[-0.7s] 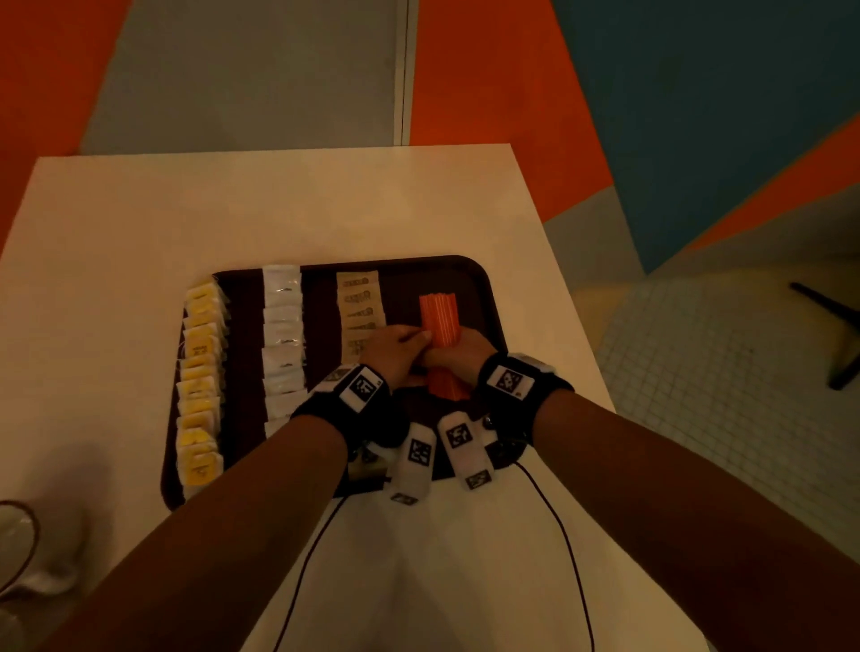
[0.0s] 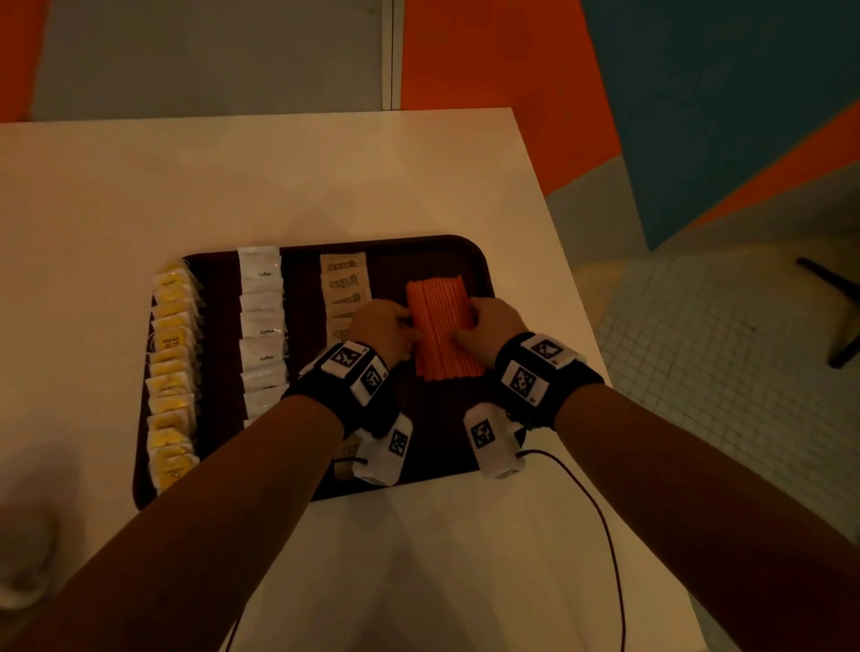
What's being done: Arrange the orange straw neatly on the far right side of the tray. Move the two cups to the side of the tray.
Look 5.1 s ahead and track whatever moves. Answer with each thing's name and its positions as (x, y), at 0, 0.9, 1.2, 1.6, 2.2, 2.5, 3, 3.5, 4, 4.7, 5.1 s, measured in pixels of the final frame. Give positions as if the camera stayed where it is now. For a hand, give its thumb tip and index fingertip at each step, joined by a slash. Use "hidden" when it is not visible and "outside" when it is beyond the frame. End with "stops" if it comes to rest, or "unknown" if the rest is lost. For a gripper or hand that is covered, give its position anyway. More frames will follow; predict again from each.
bunch of orange straws: (442, 328) (441, 329) (442, 330) (433, 333) (440, 333) (440, 333) (440, 333) (440, 333) (440, 333) (436, 289) (421, 210)
dark tray with sachets: (329, 366) (329, 366) (329, 366) (329, 366) (329, 366) (329, 366) (329, 366) (329, 366) (330, 370) (339, 316) (331, 235)
white sachet: hidden hidden hidden hidden (270, 471) (277, 462) (269, 463) (272, 461) (272, 467) (282, 405) (280, 311)
left hand: (419, 334)/(413, 319) (391, 317)/(395, 310) (405, 296)/(409, 296) (407, 293)/(410, 294) (246, 482)/(243, 445) (242, 462)/(242, 418) (233, 463)/(235, 420) (237, 473)/(248, 430) (120, 470)/(119, 430) (157, 393)/(160, 382) (191, 295)/(179, 298)
right hand: (451, 327)/(461, 320) (464, 374)/(450, 375) (465, 310)/(441, 283) (448, 313)/(432, 269) (437, 466)/(424, 452) (345, 481)/(323, 455) (303, 482)/(274, 451) (300, 487)/(275, 451) (500, 436)/(498, 403) (508, 375)/(514, 342) (488, 284)/(492, 261)

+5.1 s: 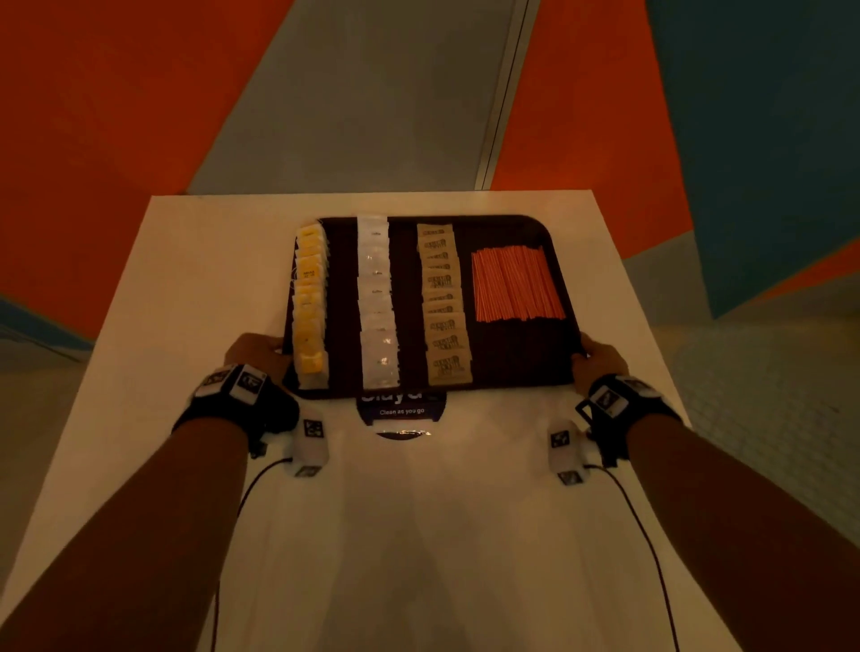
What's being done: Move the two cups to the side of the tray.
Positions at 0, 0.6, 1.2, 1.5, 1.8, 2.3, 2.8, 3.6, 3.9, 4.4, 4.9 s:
bunch of orange straws: (516, 284) (508, 262) stops
dark tray with sachets: (431, 301) (427, 280) stops
white cup with dark rim: (101, 594) (101, 594) (101, 594) (101, 594) (101, 594) (98, 592) (119, 558) (219, 323) (233, 275) (235, 244) (232, 234)
greyish cup with brown rim: outside outside outside outside outside outside outside (126, 339) (137, 281) (159, 251) (168, 240)
white sachet: (380, 368) (379, 345) stops
left hand: (310, 351)/(296, 351) (309, 329)/(300, 335) (278, 346)/(282, 318) outside outside outside outside (108, 369)/(100, 372) (144, 313)/(111, 317) (167, 281)/(140, 280) (182, 271)/(153, 269)
right hand: (580, 356)/(580, 334) (573, 329)/(572, 308) (578, 441)/(574, 428) (499, 589)/(491, 584) (366, 619)/(367, 620) (150, 630)/(159, 605) (178, 564)/(192, 550) (250, 355)/(261, 348) (251, 303)/(268, 302) (242, 276)/(257, 286) (232, 268)/(250, 278)

